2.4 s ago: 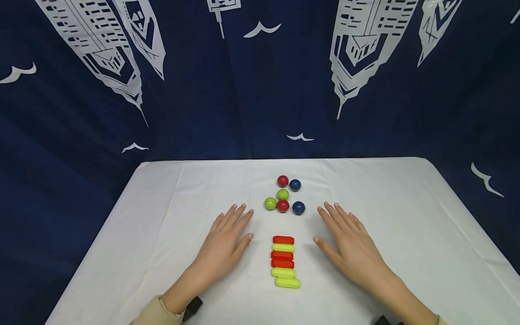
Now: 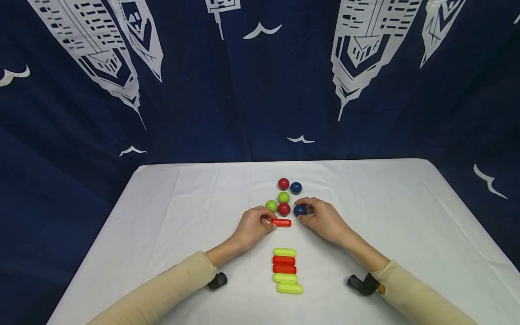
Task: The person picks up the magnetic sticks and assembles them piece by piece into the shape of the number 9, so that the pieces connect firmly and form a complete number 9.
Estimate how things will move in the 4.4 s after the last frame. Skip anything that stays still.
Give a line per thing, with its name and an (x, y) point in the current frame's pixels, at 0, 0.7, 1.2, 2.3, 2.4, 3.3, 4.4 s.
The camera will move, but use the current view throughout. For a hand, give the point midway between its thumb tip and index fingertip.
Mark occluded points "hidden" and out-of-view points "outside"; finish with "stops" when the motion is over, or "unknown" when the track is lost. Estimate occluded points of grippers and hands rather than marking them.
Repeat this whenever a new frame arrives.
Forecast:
green magnetic ball: (271, 206) (271, 206) (272, 205) (265, 214) stops
yellow-green magnetic stick: (284, 252) (284, 252) (284, 252) (284, 252) (284, 252) (284, 251) (265, 229)
left hand: (282, 223) (277, 217) (279, 205) (272, 214) (271, 213) (293, 252) (269, 225)

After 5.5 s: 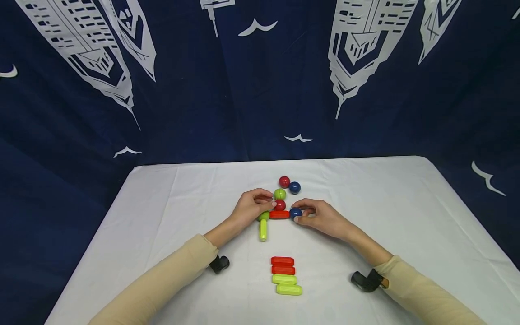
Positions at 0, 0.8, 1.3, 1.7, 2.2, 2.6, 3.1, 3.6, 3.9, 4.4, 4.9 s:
red magnetic ball: (279, 205) (272, 200) (253, 202) (249, 226) (257, 247) (261, 244) stops
red magnetic stick: (283, 261) (283, 261) (283, 261) (283, 261) (283, 261) (283, 261) (283, 261) (283, 261) (283, 261) (282, 261) (284, 247)
left hand: (280, 201) (277, 196) (258, 201) (256, 224) (263, 245) (268, 240) stops
right hand: (298, 216) (299, 215) (298, 215) (298, 215) (298, 215) (298, 213) (301, 209) (305, 241) (296, 258) (291, 260) (295, 249)

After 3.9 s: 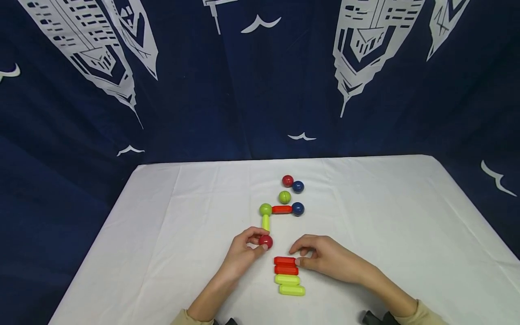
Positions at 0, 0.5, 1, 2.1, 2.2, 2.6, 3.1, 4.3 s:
red magnetic stick: (285, 261) (285, 261) (287, 248) (284, 242) stops
red magnetic stick: (286, 270) (286, 270) (286, 270) (286, 270) (286, 270) (290, 262) (303, 226) (301, 223)
right hand: (299, 259) (294, 261) (298, 250) (296, 267) (293, 270) (295, 262) (311, 227) (316, 199)

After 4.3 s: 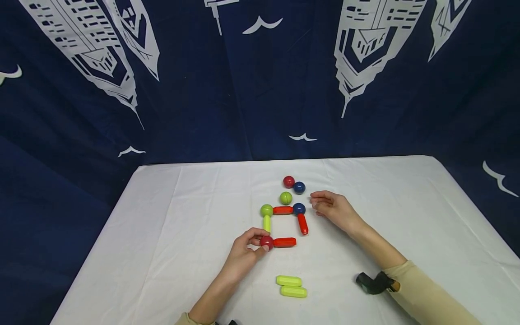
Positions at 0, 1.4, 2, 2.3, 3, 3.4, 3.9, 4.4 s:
blue magnetic ball: (299, 188) (312, 205) (308, 242) (304, 242) stops
right hand: (317, 200) (316, 204) (312, 242) (307, 243) (309, 224) (308, 225) (309, 225) (315, 243)

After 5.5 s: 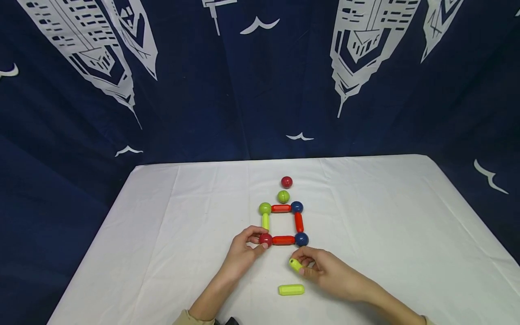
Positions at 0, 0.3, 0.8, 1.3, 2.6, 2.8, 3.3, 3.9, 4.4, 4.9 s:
yellow-green magnetic stick: (297, 266) (307, 259) stops
red magnetic ball: (287, 182) (287, 182) (287, 182) (287, 182) (294, 185) (300, 188) (314, 216) (321, 272) (312, 276) (311, 277)
right hand: (299, 267) (309, 257) (314, 247) (316, 210) (298, 185) (304, 189) (318, 216) (325, 271) (312, 277) (311, 276)

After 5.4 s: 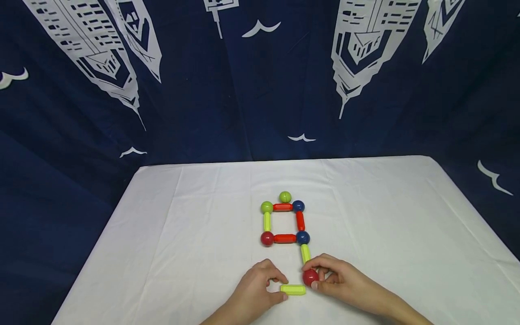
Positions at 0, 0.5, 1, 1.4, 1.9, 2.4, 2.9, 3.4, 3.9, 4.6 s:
yellow-green magnetic stick: (292, 289) (290, 280) stops
green magnetic ball: (285, 197) (285, 197) (285, 197) (285, 197) (285, 197) (285, 197) (282, 193) (262, 192) (247, 227) (269, 274)
left hand: (294, 292) (290, 282) (289, 279) (275, 240) (270, 196) (289, 190) (291, 191) (269, 191) (255, 227) (277, 275)

